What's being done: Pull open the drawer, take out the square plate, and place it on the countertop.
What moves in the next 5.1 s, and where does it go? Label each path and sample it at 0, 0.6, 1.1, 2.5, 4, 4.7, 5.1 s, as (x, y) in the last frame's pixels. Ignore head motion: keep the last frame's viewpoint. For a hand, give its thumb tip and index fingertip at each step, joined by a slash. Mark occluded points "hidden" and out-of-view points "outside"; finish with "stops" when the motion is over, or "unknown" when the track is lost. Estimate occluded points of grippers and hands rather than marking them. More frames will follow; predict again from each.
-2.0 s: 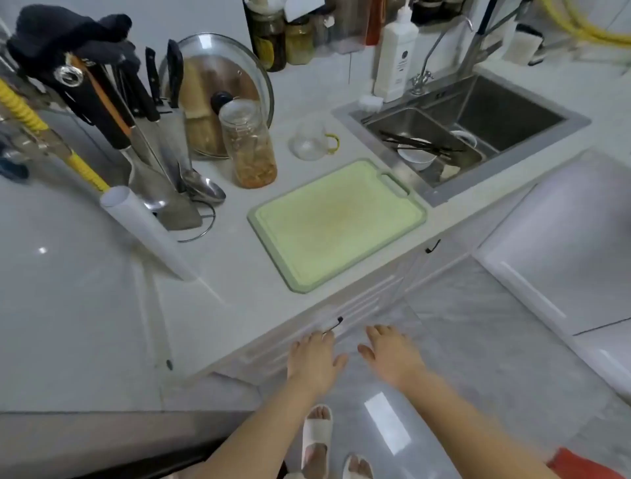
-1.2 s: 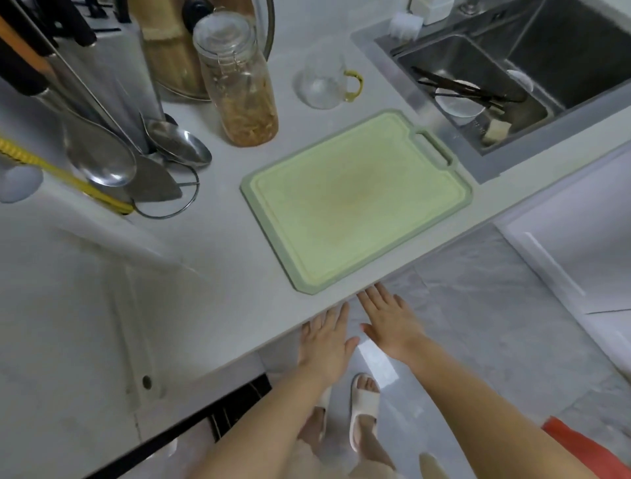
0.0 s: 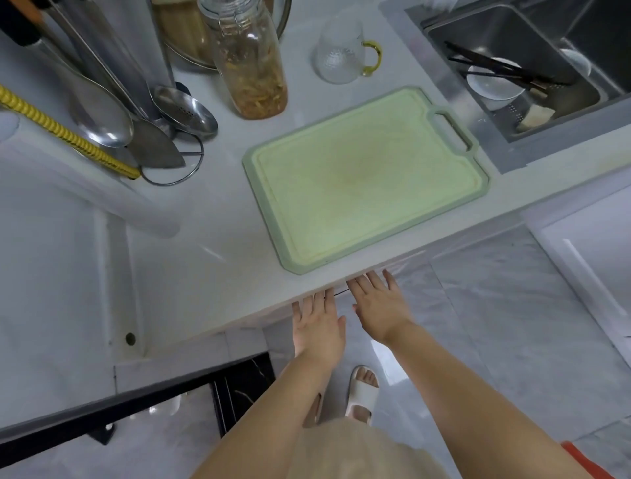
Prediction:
white dish-rack drawer: (340, 290) (338, 293) (347, 311) (352, 375) (375, 356) stops
white square plate: hidden hidden hidden (445, 319) (455, 317) (455, 316) (489, 324)
left hand: (341, 310)/(326, 280) (343, 312)/(323, 284) (362, 358)/(343, 324) (380, 447)/(380, 432) (414, 333)/(404, 327) (404, 327)/(399, 323) (419, 316)/(414, 316)
right hand: (354, 300)/(347, 269) (344, 308)/(348, 272) (361, 357)/(365, 314) (391, 442)/(394, 428) (499, 329)/(510, 312) (515, 314)/(497, 308) (561, 328)/(541, 316)

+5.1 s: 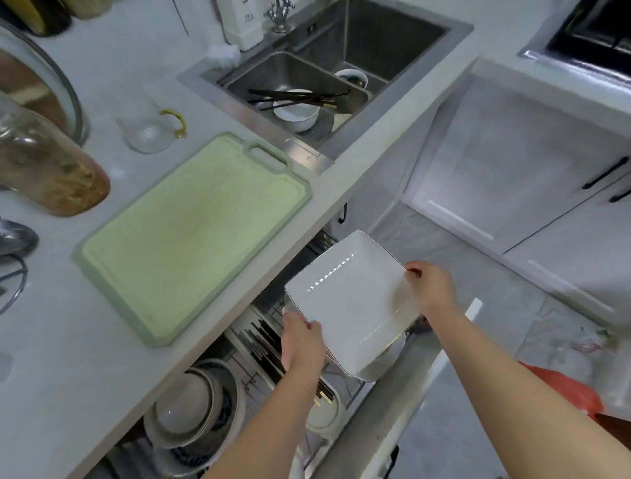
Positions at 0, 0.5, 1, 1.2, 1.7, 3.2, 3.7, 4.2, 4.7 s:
white square plate: (355, 300) (399, 279) (504, 225) (563, 206) outside outside outside outside outside
left hand: (309, 323)/(305, 324) (326, 269)/(325, 267) (408, 220)/(406, 219) (459, 206)/(451, 202) (520, 165)/(538, 149) (503, 37)/(497, 20) outside outside outside
right hand: (414, 274)/(400, 272) (474, 272)/(461, 266) (572, 222)/(563, 210) (629, 209)/(619, 204) outside (609, 15)/(603, 16) outside outside outside

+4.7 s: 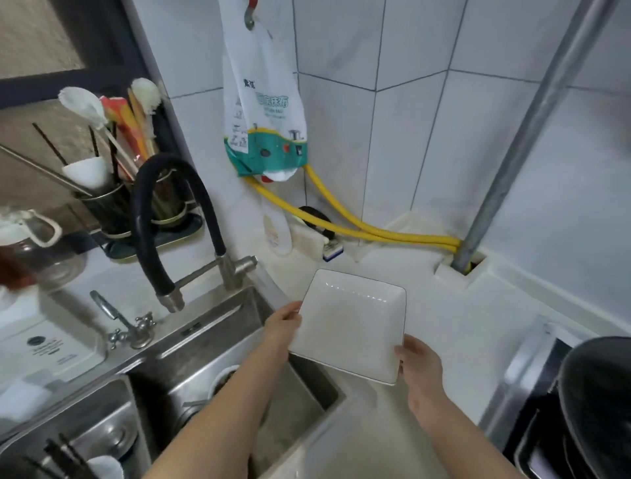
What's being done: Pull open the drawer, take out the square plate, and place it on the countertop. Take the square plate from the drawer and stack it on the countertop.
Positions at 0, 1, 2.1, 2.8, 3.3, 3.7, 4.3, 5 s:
white square plate: (351, 325) (352, 318) (348, 271) stops
left hand: (298, 319)/(303, 306) (312, 282)/(314, 276) (294, 438)/(291, 448) outside unknown
right hand: (395, 358)/(386, 351) (372, 326)/(373, 323) (340, 436)/(335, 410) outside outside unknown

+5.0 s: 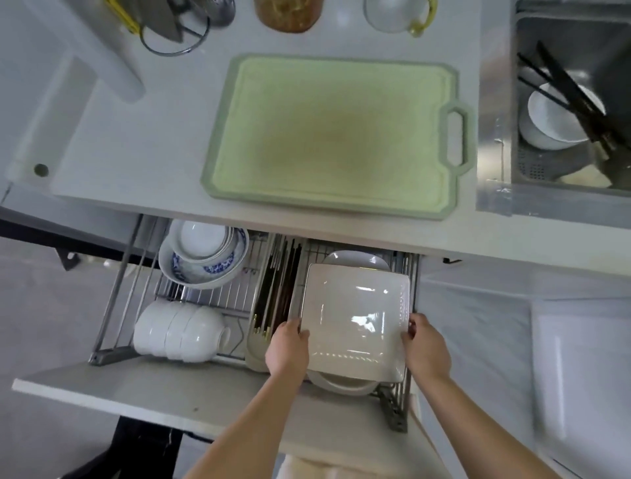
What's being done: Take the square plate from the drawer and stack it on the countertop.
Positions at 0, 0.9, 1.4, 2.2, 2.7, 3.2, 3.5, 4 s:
white square plate: (355, 322) (495, 354) outside outside outside outside outside outside
left hand: (301, 328)/(301, 322) (418, 349)/(428, 371) outside outside outside outside outside outside
right hand: (409, 331)/(407, 319) (584, 385)/(577, 360) outside outside outside outside outside outside

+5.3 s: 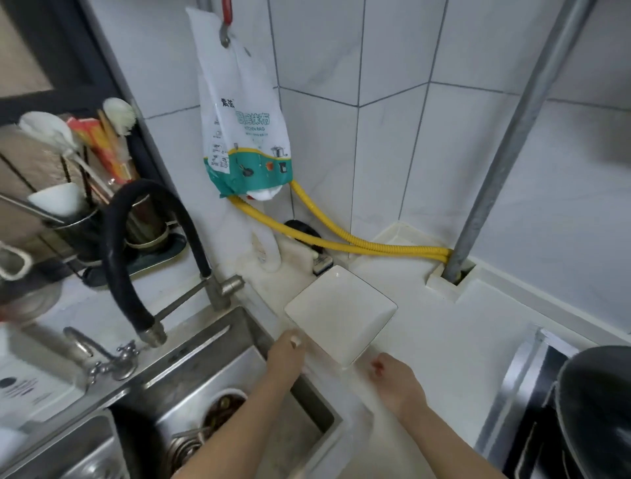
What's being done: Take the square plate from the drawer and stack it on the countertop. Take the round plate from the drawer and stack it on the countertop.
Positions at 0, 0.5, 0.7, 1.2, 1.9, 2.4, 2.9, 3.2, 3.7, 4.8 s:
left hand: (303, 341)/(296, 331) outside outside outside unknown
right hand: (376, 366)/(371, 369) outside/(363, 478) outside outside unknown

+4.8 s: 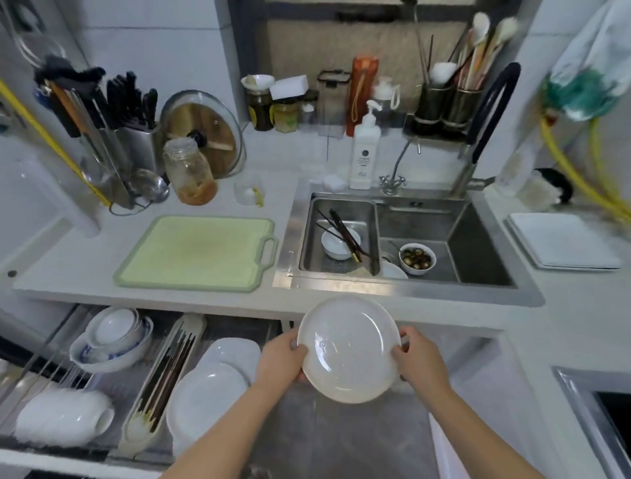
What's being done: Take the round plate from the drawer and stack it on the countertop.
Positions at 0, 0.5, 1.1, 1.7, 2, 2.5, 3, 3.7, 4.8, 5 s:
white round plate: (349, 349) (432, 290) (495, 245) (561, 231) (574, 220) (574, 224) (568, 229) (567, 229) (578, 230) (578, 230)
left hand: (300, 349)/(313, 341) (381, 280)/(391, 275) (447, 225)/(457, 232) (514, 213)/(510, 219) (532, 204)/(532, 209) (527, 215)/(536, 216) (530, 215)/(530, 217) (531, 216)/(530, 217) (426, 291)/(420, 299) (378, 319)/(377, 327)
right hand: (394, 348)/(393, 340) (483, 308)/(481, 299) (543, 273)/(542, 264) (609, 256)/(607, 248) (616, 248)/(614, 237) (607, 250)/(608, 239) (598, 260)/(600, 254) (596, 260)/(594, 256) (453, 293)/(453, 289) (407, 312)/(406, 308)

